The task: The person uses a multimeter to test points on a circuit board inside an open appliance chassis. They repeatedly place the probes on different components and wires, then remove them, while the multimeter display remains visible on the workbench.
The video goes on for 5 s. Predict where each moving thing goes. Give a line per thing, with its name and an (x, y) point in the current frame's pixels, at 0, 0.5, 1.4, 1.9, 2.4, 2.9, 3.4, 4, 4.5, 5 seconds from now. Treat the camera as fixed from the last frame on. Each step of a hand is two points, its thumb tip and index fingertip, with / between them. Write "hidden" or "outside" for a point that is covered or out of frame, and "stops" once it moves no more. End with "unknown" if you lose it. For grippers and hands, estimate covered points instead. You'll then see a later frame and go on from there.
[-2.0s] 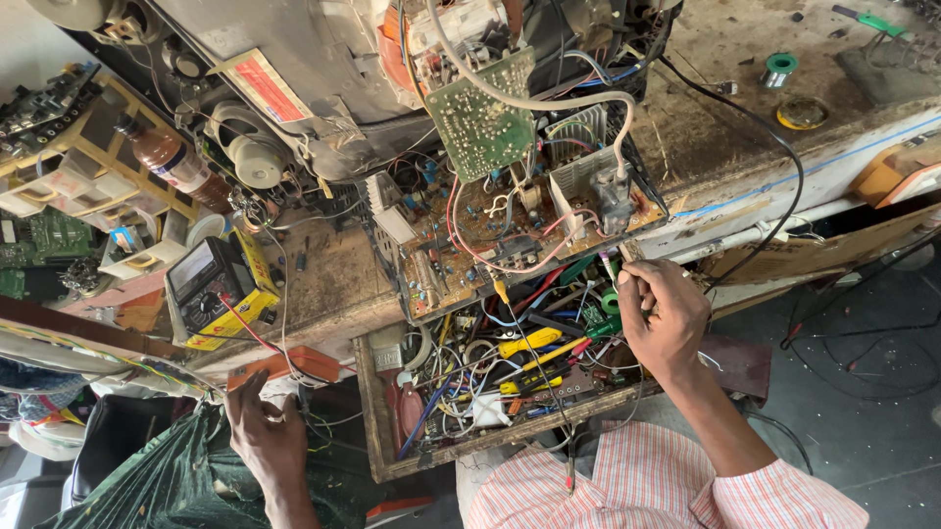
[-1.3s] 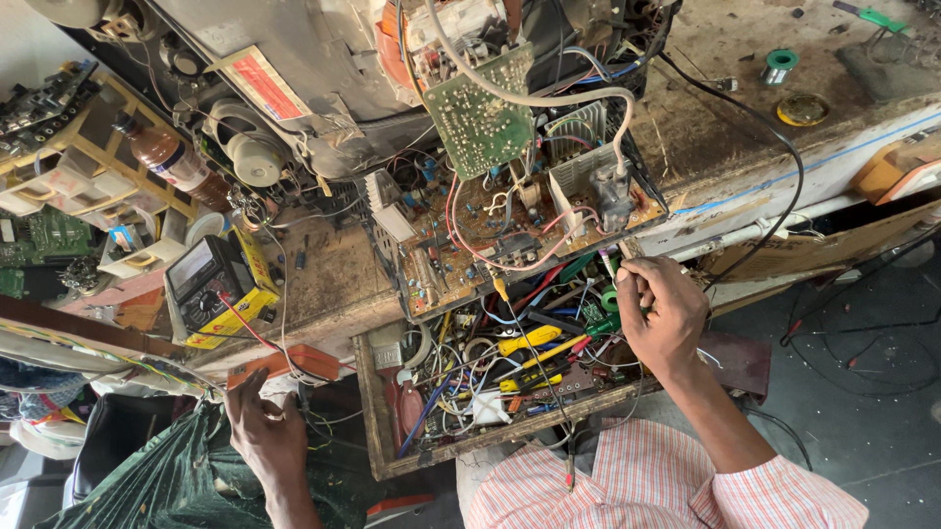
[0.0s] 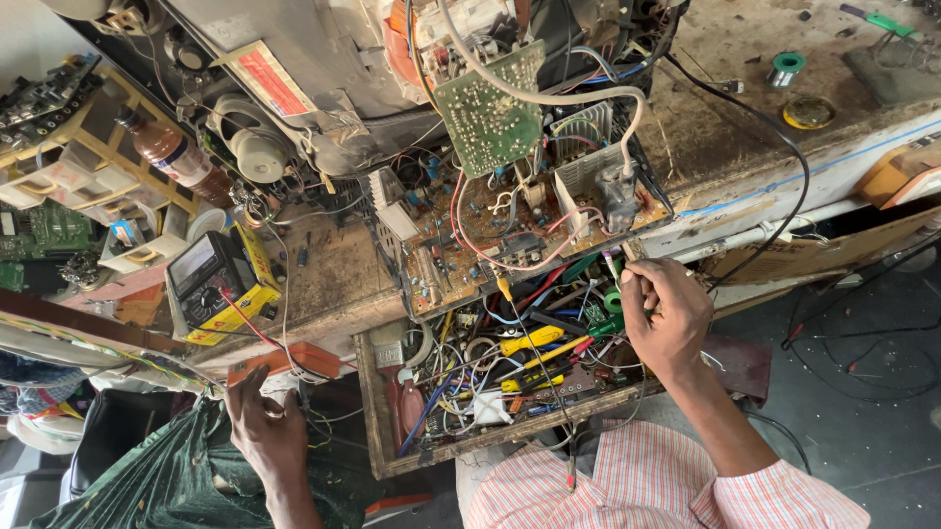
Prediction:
left hand: (291, 391)/(265, 360) (290, 390)/(263, 360) (288, 388)/(259, 358) (281, 395)/(252, 366) (273, 399)/(243, 370) (273, 398)/(243, 368) (269, 396)/(235, 369) (271, 402)/(238, 374) (276, 384)/(249, 357) (281, 375)/(254, 346)
right hand: (627, 272)/(630, 266) (626, 272)/(630, 268) (621, 271)/(624, 266) (617, 266)/(618, 261) (612, 266)/(612, 259) (608, 263)/(605, 254) (605, 261)/(606, 255) (615, 263)/(618, 252) (600, 223)/(602, 216) (606, 215)/(609, 208)

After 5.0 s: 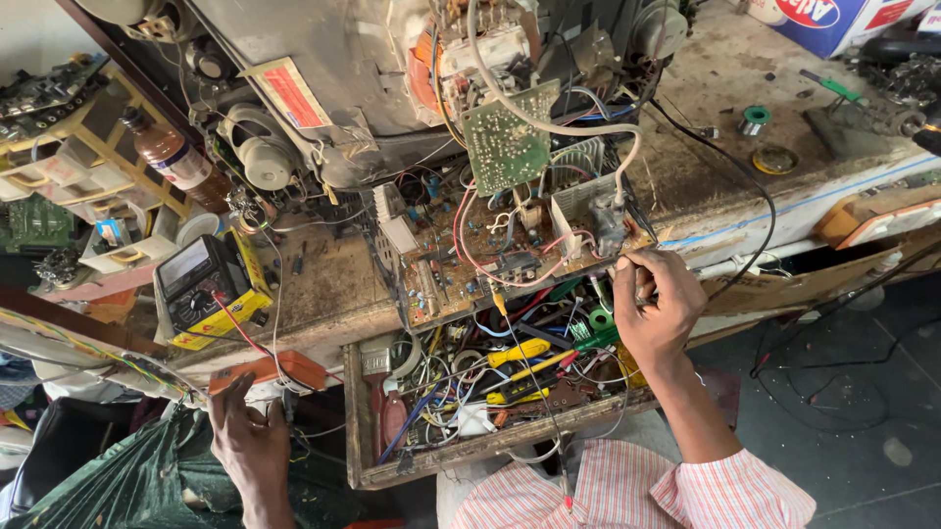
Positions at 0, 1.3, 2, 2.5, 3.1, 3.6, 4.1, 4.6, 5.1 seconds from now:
small black adjustment knob on flyback transformer: (609, 254) (617, 252) (619, 250) (621, 248) (621, 248) (616, 241) (617, 237) (618, 234) (606, 229)
left hand: (276, 403)/(250, 371) (282, 399)/(255, 368) (290, 394)/(263, 362) (295, 392)/(270, 359) (296, 395)/(273, 361) (281, 385)/(273, 355) (285, 369)/(279, 352) (291, 361)/(288, 345) unknown
right hand: (626, 260)/(630, 254) (626, 258)/(637, 255) (628, 253)/(638, 251) (632, 251)/(642, 248) (636, 251)/(646, 251) (634, 239)/(644, 240) (635, 233)/(646, 236) (636, 228)/(646, 232) (634, 226)/(641, 229)

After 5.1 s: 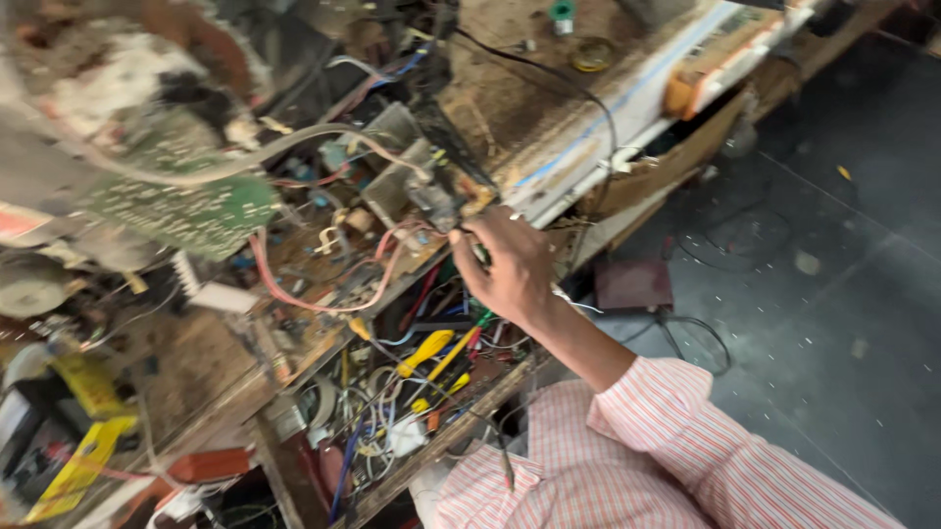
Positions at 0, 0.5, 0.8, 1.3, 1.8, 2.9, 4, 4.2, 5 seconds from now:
small black adjustment knob on flyback transformer: (448, 226) (449, 209) (448, 208) (442, 224) (437, 237) (442, 253) (451, 250) (449, 254) (440, 257)
right hand: (454, 233)/(464, 232) (454, 213)/(462, 211) (452, 210)/(460, 211) (446, 226)/(452, 226) (438, 241)/(447, 240) (447, 258)/(454, 254) (457, 257)/(465, 254) (454, 260)/(463, 255) (448, 264)/(454, 259)

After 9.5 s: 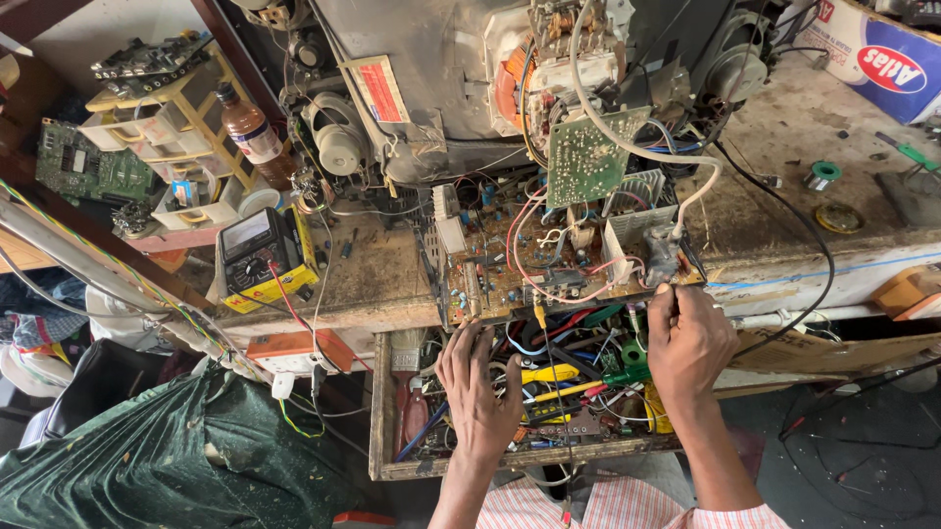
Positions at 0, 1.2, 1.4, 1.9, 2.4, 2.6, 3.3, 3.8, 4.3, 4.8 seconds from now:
right hand: (666, 289)/(673, 305) (658, 291)/(668, 292) (659, 291)/(670, 291) (657, 289)/(667, 286) (660, 288)/(666, 294) (661, 287)/(668, 294) (652, 294)/(661, 289) (654, 289)/(665, 288) (661, 286)/(667, 295) (660, 285)/(668, 302)

